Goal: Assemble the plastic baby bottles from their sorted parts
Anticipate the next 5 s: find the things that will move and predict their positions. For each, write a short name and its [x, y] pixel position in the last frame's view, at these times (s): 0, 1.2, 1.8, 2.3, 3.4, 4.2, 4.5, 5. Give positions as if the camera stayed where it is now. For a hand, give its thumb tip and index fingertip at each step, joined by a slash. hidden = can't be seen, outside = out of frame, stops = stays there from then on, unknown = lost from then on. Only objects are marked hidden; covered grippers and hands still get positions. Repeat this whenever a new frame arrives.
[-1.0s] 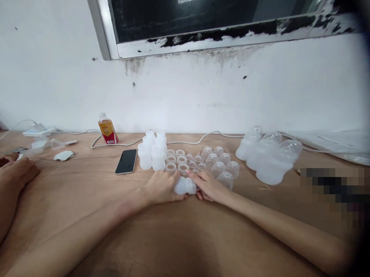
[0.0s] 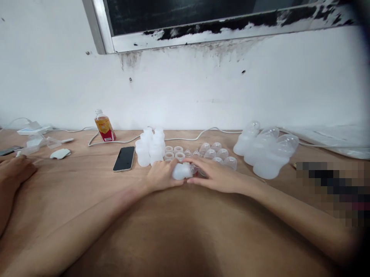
frosted baby bottle body: [178, 172] [180, 173] [172, 166] [171, 164] [175, 168] [180, 178] [188, 185] [283, 181]
screw ring with nipple fitted: [188, 170] [191, 170] [183, 162] [180, 161] [186, 164] [192, 174] [200, 178] [300, 163]
clear dome cap: [224, 176] [224, 176] [216, 184] [191, 188] [199, 164] [199, 173] [212, 175] [308, 154]
left hand: [185, 180]/[178, 165] [183, 178]/[177, 166] [182, 172]/[173, 159] [181, 171]/[172, 160] [183, 175]/[174, 160] [191, 188]/[183, 177] [198, 204]/[193, 171] [195, 203]/[197, 183]
right hand: [189, 175]/[184, 166] [199, 170]/[204, 171] [224, 187]/[211, 184] [188, 189]/[183, 182] [192, 169]/[189, 156] [195, 182]/[184, 167] [213, 188]/[195, 170] [288, 166]/[295, 162]

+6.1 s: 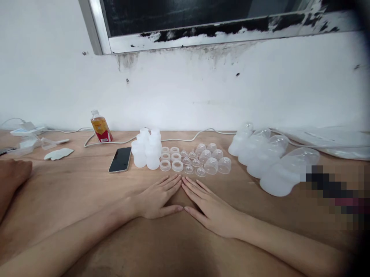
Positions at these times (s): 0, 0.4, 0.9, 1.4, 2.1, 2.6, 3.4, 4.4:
translucent screw ring: [177, 165] [177, 165] [179, 176] [178, 181] [177, 177] [175, 173] [177, 173] [185, 171]
clear silicone nipple: [201, 172] [201, 172] [200, 171] [193, 184] [195, 175] [194, 170] [181, 173] [186, 171]
right hand: [187, 208]/[180, 183] [190, 200]/[181, 184] [199, 168]/[197, 164] [191, 188]/[186, 178] [196, 178]/[192, 170] [200, 176]/[190, 164] [187, 178]/[177, 173] [185, 172]/[185, 167]

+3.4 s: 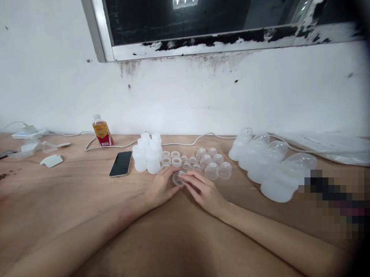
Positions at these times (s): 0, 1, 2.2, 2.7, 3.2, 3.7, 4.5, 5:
translucent screw ring: [178, 178] [185, 176] [182, 179] [183, 180] [181, 178] [183, 179] [183, 184] [183, 179]
left hand: [183, 185]/[182, 172] [186, 183]/[186, 168] [180, 182]/[179, 178] [179, 183]/[179, 180] [178, 181]/[179, 178] [182, 178]/[179, 177] [180, 179]/[178, 179] [177, 181]/[179, 176]
right hand: [188, 183]/[178, 178] [186, 177]/[185, 172] [187, 181]/[185, 177] [188, 185]/[185, 181] [185, 180]/[182, 177] [186, 175]/[180, 173] [185, 178]/[181, 179] [188, 179]/[180, 174]

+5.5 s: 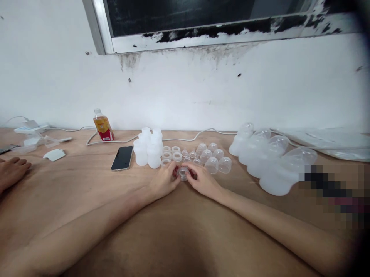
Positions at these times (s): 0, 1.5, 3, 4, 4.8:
translucent screw ring: [183, 173] [186, 170] [190, 168] [192, 164] [193, 165]
clear silicone nipple: [183, 175] [187, 168] [196, 168] [199, 162] [198, 163]
frosted baby bottle body: [154, 157] [166, 174] [175, 173] [177, 166] [178, 168]
left hand: [178, 176]/[181, 171] [161, 179]/[168, 168] [174, 182]/[174, 173] [175, 174]/[178, 155] [180, 177]/[181, 157]
right hand: [187, 173]/[179, 167] [186, 172]/[180, 163] [195, 173]/[184, 165] [193, 167]/[187, 160] [196, 161]/[185, 157]

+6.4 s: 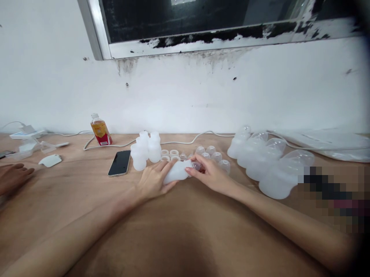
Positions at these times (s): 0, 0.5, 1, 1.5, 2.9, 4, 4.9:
translucent screw ring: [188, 168] [189, 171] [186, 166] [184, 164] [187, 167] [189, 171] [238, 137]
frosted baby bottle body: [175, 172] [176, 175] [173, 173] [172, 171] [174, 174] [174, 183] [231, 148]
clear dome cap: [224, 167] [223, 168] [230, 177] [193, 184] [195, 166] [196, 168] [240, 129]
left hand: [178, 181]/[177, 160] [179, 185]/[176, 166] [177, 181]/[174, 164] [177, 179]/[173, 164] [177, 182]/[176, 165] [182, 182]/[181, 187] [189, 193]/[191, 187]
right hand: [185, 169]/[188, 166] [220, 157]/[225, 157] [232, 174]/[228, 172] [190, 188]/[193, 183] [194, 167]/[192, 160] [192, 174]/[192, 162] [233, 137]/[238, 123]

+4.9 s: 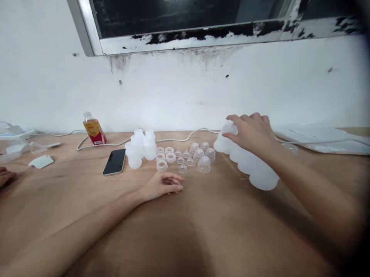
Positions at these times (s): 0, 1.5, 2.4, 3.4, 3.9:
translucent screw ring: [162, 165] [162, 165] [162, 165] [168, 171] [166, 164]
left hand: [183, 189]/[185, 182] [172, 198]/[178, 178] [172, 196]/[179, 179] [171, 173]/[173, 164] [170, 168]/[167, 160]
right hand: [224, 133]/[229, 119] [183, 196]/[175, 179] [185, 192]/[176, 180] [183, 172]/[178, 167] [185, 169]/[185, 162]

